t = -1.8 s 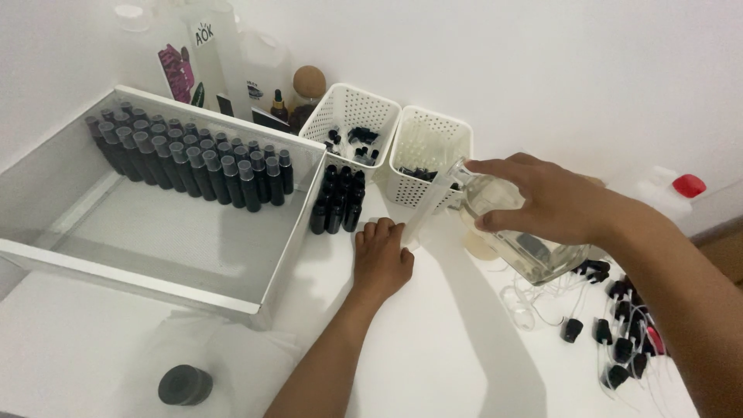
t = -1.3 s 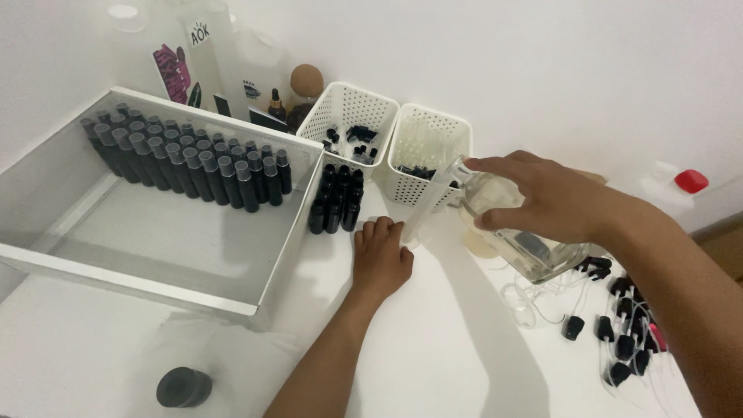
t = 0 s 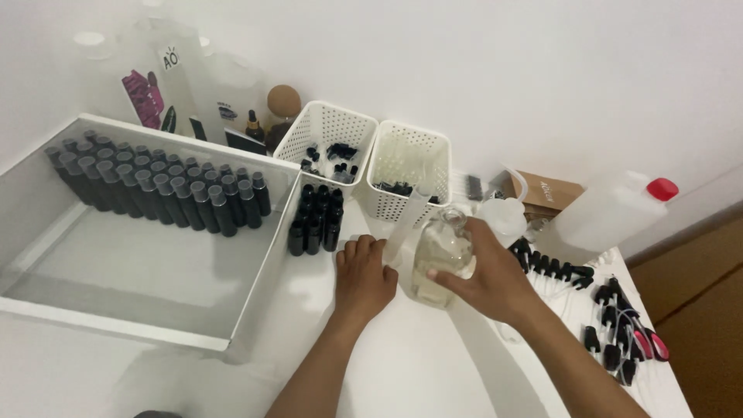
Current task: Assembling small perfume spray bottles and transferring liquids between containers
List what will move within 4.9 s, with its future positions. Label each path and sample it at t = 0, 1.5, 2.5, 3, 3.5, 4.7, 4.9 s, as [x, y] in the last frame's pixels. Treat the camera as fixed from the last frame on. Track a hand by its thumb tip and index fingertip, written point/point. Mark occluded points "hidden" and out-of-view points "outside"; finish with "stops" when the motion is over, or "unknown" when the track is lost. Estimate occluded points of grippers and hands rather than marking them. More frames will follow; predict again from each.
plastic squeeze wash bottle with curved spout: [503, 223] [514, 226] [523, 248] [521, 247] [530, 246] [539, 243] [539, 243]
right hand: [430, 277]/[454, 219] [505, 235]/[531, 216] [506, 267]/[529, 211] [500, 265]/[529, 209] [512, 262]/[541, 210] [524, 263]/[558, 207] [522, 262]/[556, 202]

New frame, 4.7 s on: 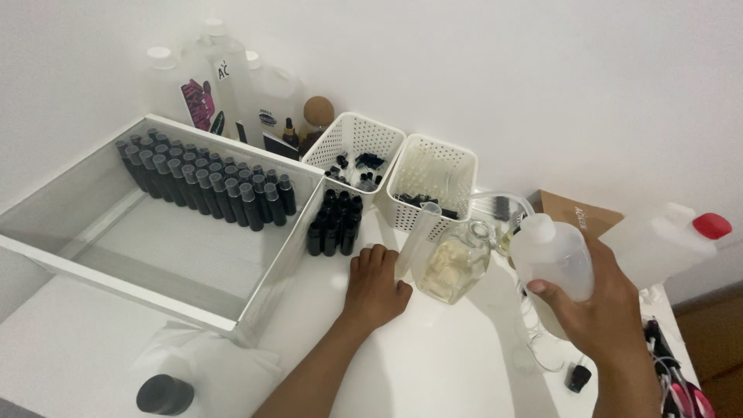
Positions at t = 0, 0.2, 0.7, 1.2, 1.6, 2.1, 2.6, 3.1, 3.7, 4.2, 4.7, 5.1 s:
plastic squeeze wash bottle with curved spout: [551, 266] [550, 265] [546, 265] [539, 267] [536, 266] [536, 266] [532, 268] [549, 258] [517, 256] stops
translucent graduated cylinder: [417, 240] [417, 240] [418, 240] [417, 240] [418, 241] [417, 241] [418, 240] [420, 239] [420, 239] [420, 239] [417, 239] [429, 270]
small clear glass beaker: [547, 349] [547, 349] [547, 349] [547, 349] [547, 349] [547, 349] [547, 349] [547, 349] [547, 349] [455, 321] [352, 245] [346, 242]
left hand: [400, 285]/[395, 264] [400, 286]/[395, 262] [401, 286]/[396, 263] [400, 286]/[396, 264] [400, 285]/[396, 266] [401, 285]/[396, 264] [401, 285]/[396, 263] [396, 264]/[390, 248] [380, 256]/[374, 241] [428, 315]/[409, 268] [386, 263]/[359, 230] [375, 266]/[358, 238]
right hand: [535, 286]/[578, 231] [532, 284]/[576, 226] [527, 286]/[567, 233] [522, 283]/[562, 234] [520, 283]/[556, 233] [518, 285]/[554, 233] [513, 284]/[548, 231] [543, 263]/[570, 235] [552, 295]/[583, 262] [479, 339]/[485, 297] [419, 234]/[445, 205] [436, 266]/[443, 252]

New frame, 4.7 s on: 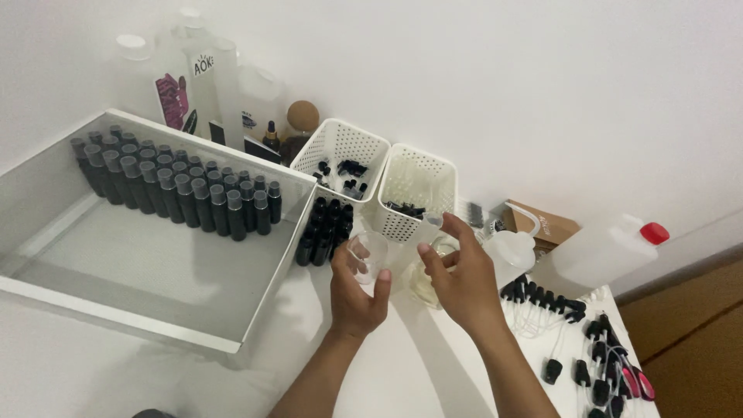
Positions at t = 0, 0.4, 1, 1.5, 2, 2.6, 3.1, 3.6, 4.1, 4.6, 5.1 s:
translucent graduated cylinder: [418, 250] [433, 279] [543, 304] [568, 240] [544, 213] [532, 212] [524, 217] stops
small clear glass beaker: [366, 258] [361, 254] [466, 277] [491, 221] [461, 214] [463, 219] stops
left hand: [386, 273]/[355, 240] [376, 277]/[356, 249] [453, 307]/[438, 267] [469, 245]/[450, 203] [453, 233]/[436, 195] [454, 238]/[435, 201] [455, 241]/[438, 203] stops
right hand: [423, 245]/[444, 216] [443, 276]/[445, 262] [554, 295]/[551, 251] [572, 231]/[570, 194] [538, 196]/[533, 173] [519, 204]/[511, 181] [512, 209]/[503, 191] stops

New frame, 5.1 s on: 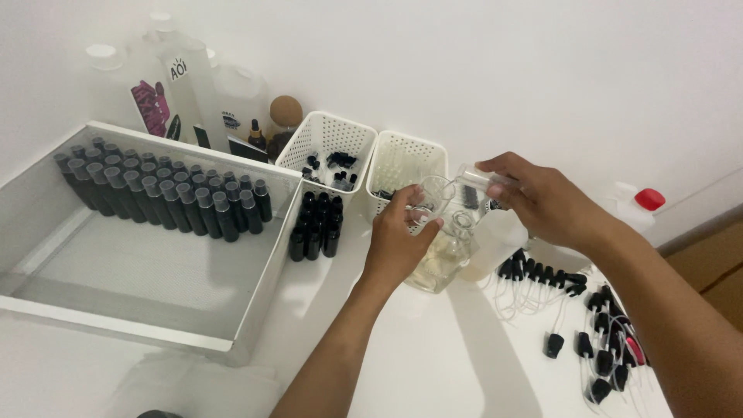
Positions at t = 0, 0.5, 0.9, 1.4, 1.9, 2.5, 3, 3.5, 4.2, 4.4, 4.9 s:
translucent graduated cylinder: [506, 187] [507, 183] [505, 179] [509, 176] [512, 171] [507, 171] [487, 178] [467, 176] [403, 217] [416, 218] [416, 218]
small clear glass beaker: [430, 201] [428, 203] [427, 200] [428, 201] [428, 203] [430, 202] [427, 201] [410, 191] [354, 162] [356, 161] [483, 215]
left hand: [440, 224]/[420, 190] [437, 222]/[419, 190] [435, 222]/[417, 191] [437, 223]/[418, 191] [436, 223]/[421, 195] [440, 225]/[422, 192] [436, 226]/[416, 190] [414, 215]/[402, 175] [370, 183]/[342, 153] [372, 183]/[346, 151] [444, 262]/[442, 202]
right hand: [493, 184]/[481, 170] [496, 184]/[483, 168] [494, 180]/[481, 167] [498, 176]/[486, 163] [503, 174]/[489, 157] [499, 174]/[483, 160] [480, 188]/[465, 172] [461, 188]/[451, 162] [411, 210]/[419, 184] [407, 202]/[432, 158] [460, 229]/[488, 185]

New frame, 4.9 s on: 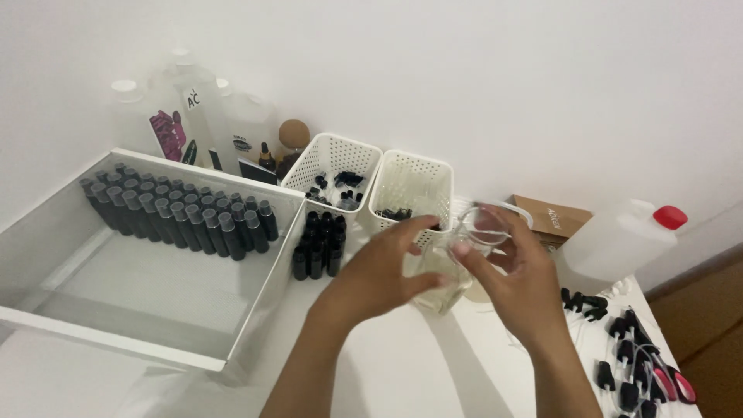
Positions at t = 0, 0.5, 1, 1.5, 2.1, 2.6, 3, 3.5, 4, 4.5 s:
small clear glass beaker: [478, 236] [535, 246] [517, 248] [511, 250] [504, 249] [511, 195] [467, 177] [461, 177] [454, 179] [454, 177]
small black spray bottle without cap: [333, 261] [340, 246] [351, 221] [361, 205] [405, 215] [424, 217] [424, 209] stops
left hand: [440, 284]/[439, 223] [331, 253]/[330, 248] [337, 220]/[334, 223] [355, 195]/[353, 186] [406, 220]/[413, 188] [424, 224]/[426, 195] [420, 226]/[421, 192] stops
right hand: [453, 251]/[483, 205] [517, 258]/[545, 227] [506, 267]/[524, 231] [505, 267]/[521, 230] [501, 265]/[517, 223] [508, 211]/[515, 172] [458, 198]/[472, 151] [460, 196]/[463, 152] [458, 195]/[456, 150] [459, 192]/[451, 148]

